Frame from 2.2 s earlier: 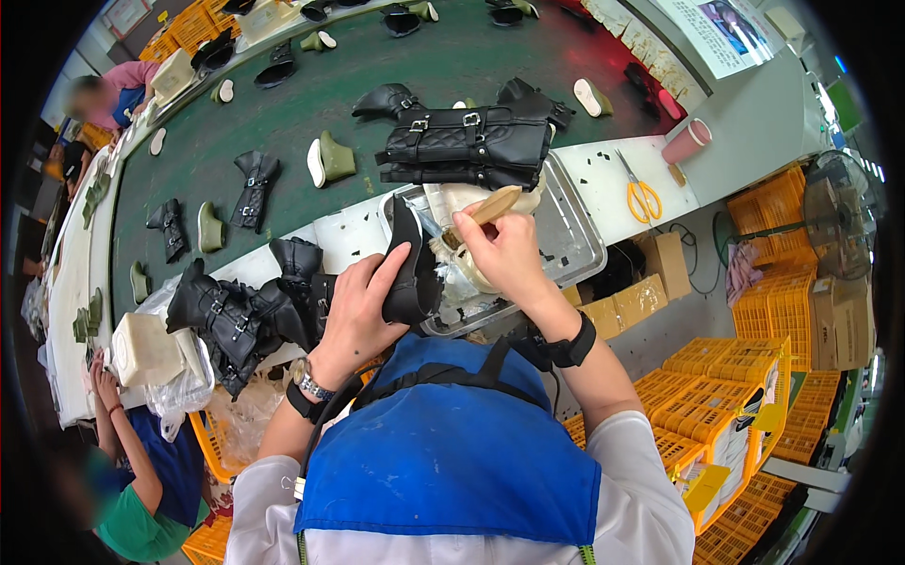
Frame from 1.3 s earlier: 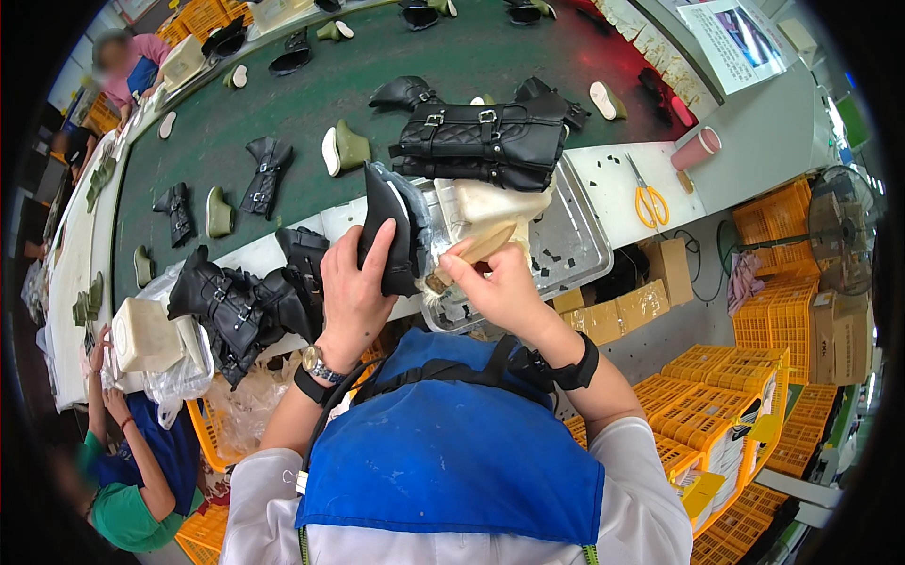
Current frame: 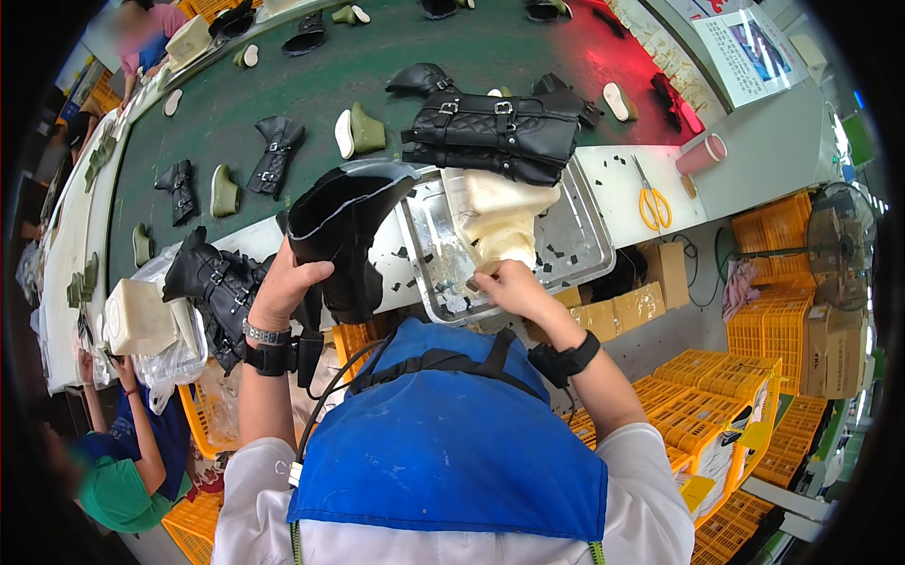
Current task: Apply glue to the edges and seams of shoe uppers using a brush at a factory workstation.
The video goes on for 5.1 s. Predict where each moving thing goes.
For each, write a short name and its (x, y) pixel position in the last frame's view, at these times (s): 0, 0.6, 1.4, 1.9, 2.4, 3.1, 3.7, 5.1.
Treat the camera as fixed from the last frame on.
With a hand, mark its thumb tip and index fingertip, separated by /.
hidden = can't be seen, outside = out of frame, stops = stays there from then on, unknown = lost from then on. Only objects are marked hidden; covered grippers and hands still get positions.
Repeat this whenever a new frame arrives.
wooden-handled glue brush: (485, 271) (477, 213) (478, 229) (519, 197) (543, 226) (448, 285) (497, 216) (428, 257)
black buckled boot upper: (344, 240) (406, 292) (409, 301) (397, 288) (342, 197) (352, 206) (359, 234) (350, 226)
left hand: (332, 265)/(331, 210) (387, 293)/(418, 264) (401, 303)/(424, 274) (376, 287)/(403, 251) (348, 241)/(298, 188) (354, 234)/(330, 214) (354, 271)/(369, 232) (284, 245)/(290, 237)
right hand: (477, 279)/(480, 281) (450, 214)/(446, 210) (463, 239)/(469, 232) (510, 190)/(495, 190) (543, 218)/(525, 217) (424, 288)/(427, 274) (470, 220)/(472, 203) (406, 270)/(391, 228)

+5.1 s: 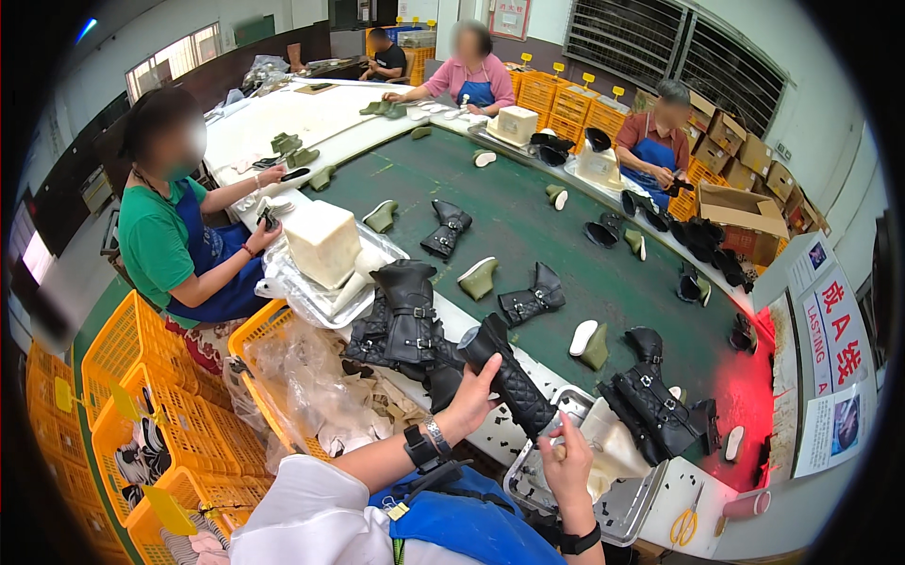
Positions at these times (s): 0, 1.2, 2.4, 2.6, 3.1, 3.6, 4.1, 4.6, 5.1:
wooden-handled glue brush: (560, 446) (557, 418) (555, 421) (560, 426) (579, 455) (587, 477) (582, 473) (574, 455) (590, 469)
black buckled boot upper: (512, 379) (497, 297) (362, 183) stops
black buckled boot upper: (473, 360) (473, 360) (473, 360) (473, 360) (473, 360) (479, 352) (521, 354) (530, 380) (521, 390)
left hand: (494, 356)/(491, 351) (491, 337)/(489, 337) (393, 179)/(384, 176) (425, 212)/(429, 200) (460, 409)/(482, 385) (485, 386)/(498, 336) (504, 383)/(509, 328) (517, 413)/(524, 358) (426, 318)/(412, 290)
right hand: (539, 441)/(560, 413) (540, 413)/(543, 400) (547, 414)/(545, 410) (548, 415)/(546, 409) (566, 441)/(566, 431) (574, 464)/(576, 453) (572, 461)/(575, 452) (565, 444)/(567, 436) (580, 457)/(580, 449)

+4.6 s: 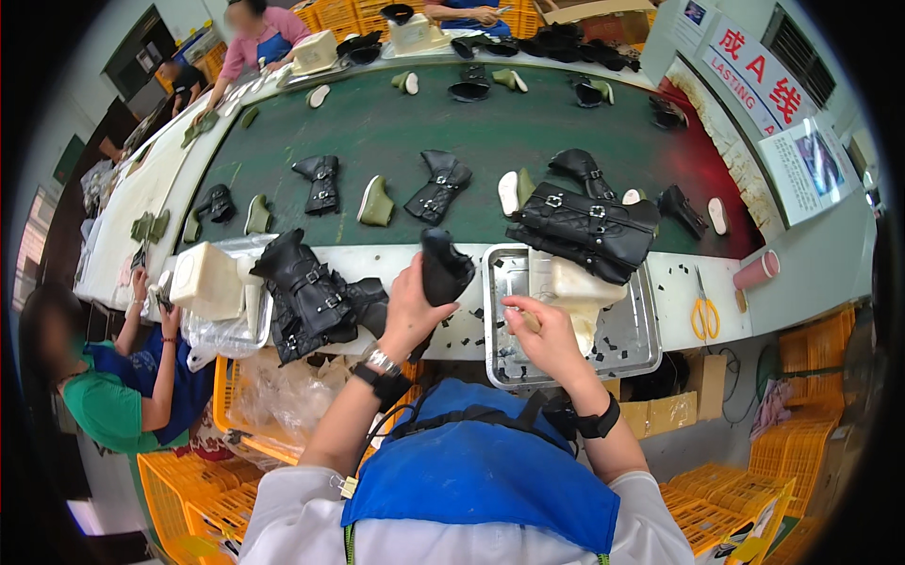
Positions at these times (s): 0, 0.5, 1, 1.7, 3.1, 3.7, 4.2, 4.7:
wooden-handled glue brush: (526, 321) (555, 324) (537, 311) (488, 342) (589, 340) (626, 334) (608, 325) (593, 302)
black buckled boot upper: (305, 285) (305, 280) (352, 280) (442, 300) (432, 295) (459, 327) (498, 351) (512, 346)
left hand: (454, 306)/(421, 252) (317, 279)/(287, 266) (345, 295)/(332, 268) (477, 360)/(435, 285) (422, 326)/(441, 293) (416, 361)/(463, 336) (452, 379)/(504, 358) (477, 391)/(513, 307)
right hand: (508, 315)/(506, 305) (536, 318)/(533, 308) (511, 306)/(509, 290) (462, 336)/(467, 327) (580, 338)/(585, 340) (618, 328)/(610, 330) (588, 324)/(589, 316) (581, 298)/(585, 308)

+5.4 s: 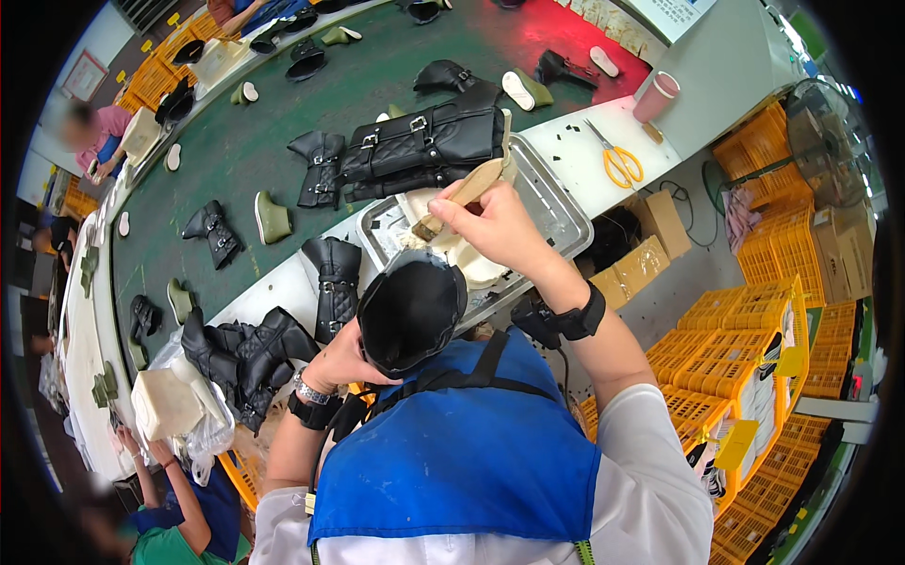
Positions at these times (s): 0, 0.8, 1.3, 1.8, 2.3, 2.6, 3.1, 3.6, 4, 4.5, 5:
wooden-handled glue brush: (460, 198) (455, 215) (460, 224) (450, 224) (445, 243) (440, 243) (427, 272) (432, 276) (454, 263) (499, 245) (502, 259)
black buckled boot upper: (410, 311) (414, 300) (392, 278) (390, 279) (358, 264) (360, 265) (336, 253) (344, 266) (338, 253) (317, 276) (342, 305)
left hand: (398, 388)/(400, 303) (411, 362)/(382, 276) (400, 326)/(365, 257) (397, 329)/(364, 261) (372, 304)/(333, 250) (372, 303)/(335, 251) (351, 288)/(313, 251) (349, 288)/(325, 262) (356, 297)/(313, 259) (278, 287)/(298, 257) (312, 329)/(317, 277)
right hand: (433, 208)/(435, 208) (437, 221)/(447, 218) (441, 227)/(447, 231) (432, 224)/(439, 223) (425, 250)/(426, 248) (421, 248)/(424, 242) (407, 284)/(408, 280) (414, 281)/(415, 276) (430, 274)/(430, 269) (484, 248)/(493, 251) (491, 265)/(494, 264)

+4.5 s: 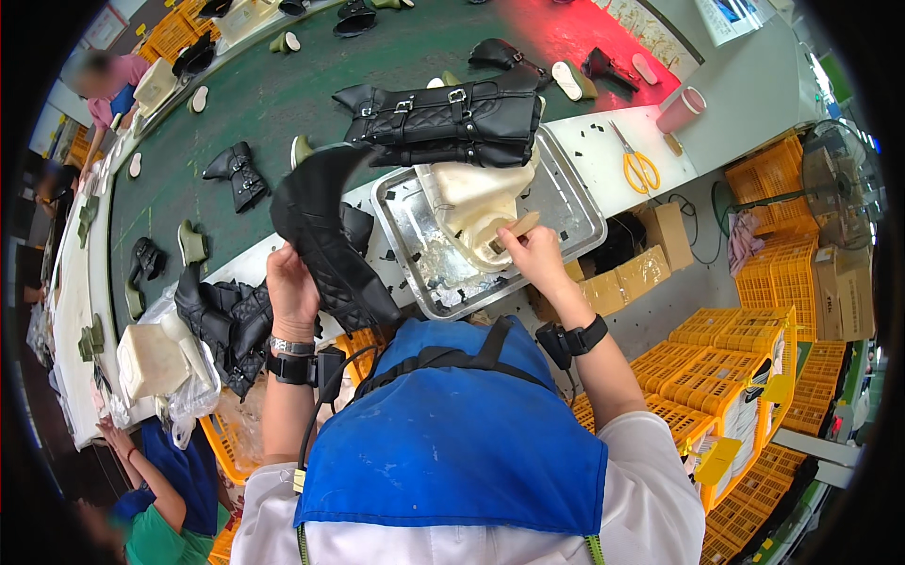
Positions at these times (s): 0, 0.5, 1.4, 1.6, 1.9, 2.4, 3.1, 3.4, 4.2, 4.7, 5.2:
wooden-handled glue brush: (515, 232) (516, 245) (538, 195) (486, 199) (426, 222) (459, 221) (467, 217) (499, 214) (550, 214) (573, 230) (561, 205)
black buckled boot upper: (328, 240) (343, 274) (364, 274) (389, 284) (382, 290) (381, 283) (377, 282) (380, 271) (290, 251) (349, 236) (336, 262)
left hand: (285, 248)/(310, 219) (320, 293)/(329, 241) (341, 280)/(358, 246) (364, 288)/(383, 257) (371, 292)/(390, 262) (362, 294)/(375, 265) (358, 298)/(366, 253) (348, 309)/(353, 253) (299, 282)/(263, 260) (362, 261)/(328, 230) (353, 291)/(310, 277)
right hand: (500, 232)/(507, 237) (505, 250)/(507, 250) (531, 184)/(522, 193) (473, 189)/(465, 196) (411, 227)/(411, 221) (438, 230)/(451, 229) (451, 218)/(456, 222) (479, 216)/(480, 219) (533, 215)/(529, 218) (561, 231)/(556, 231) (551, 202)/(546, 205)

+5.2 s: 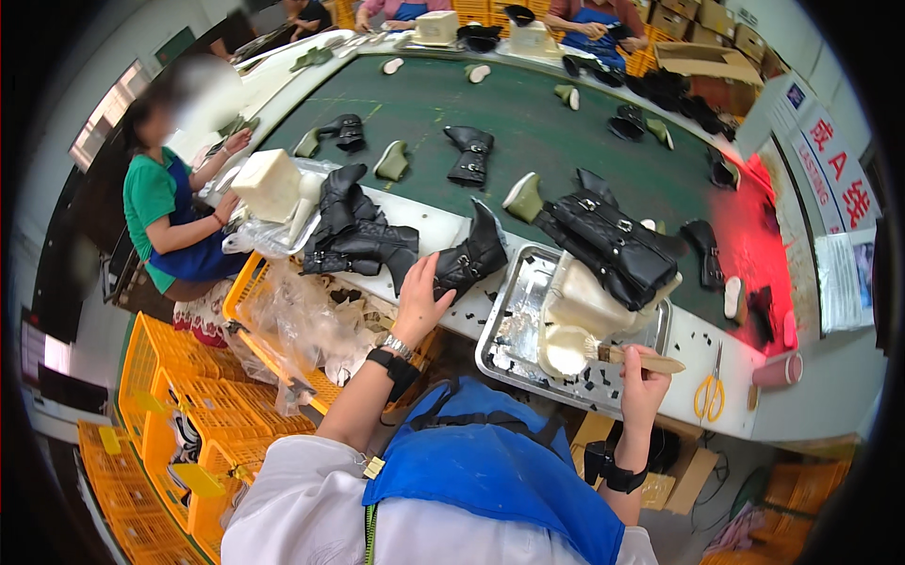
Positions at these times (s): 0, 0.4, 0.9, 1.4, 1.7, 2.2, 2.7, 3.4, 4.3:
wooden-handled glue brush: (633, 359) (614, 341) (606, 335) (576, 291) (571, 294) (552, 300) (539, 270) (614, 353) (595, 371)
black buckled boot upper: (362, 250) (362, 250) (357, 248) (343, 232) (334, 192) (471, 270) (473, 233) (464, 247) (481, 289)
left hand: (450, 292)/(434, 254) (370, 277)/(373, 247) (389, 259)/(401, 236) (374, 249)/(374, 223) (365, 224)/(366, 206) (463, 299)/(489, 267) (476, 330)/(460, 223) (422, 284)/(456, 253) (423, 298)/(482, 296)
right hand: (628, 350)/(624, 350) (615, 332)/(609, 333) (604, 327)/(599, 326) (568, 294)/(569, 287) (560, 298)/(563, 294) (524, 313)/(547, 301) (514, 280)/(525, 274) (605, 342)/(604, 331) (588, 361)/(589, 370)

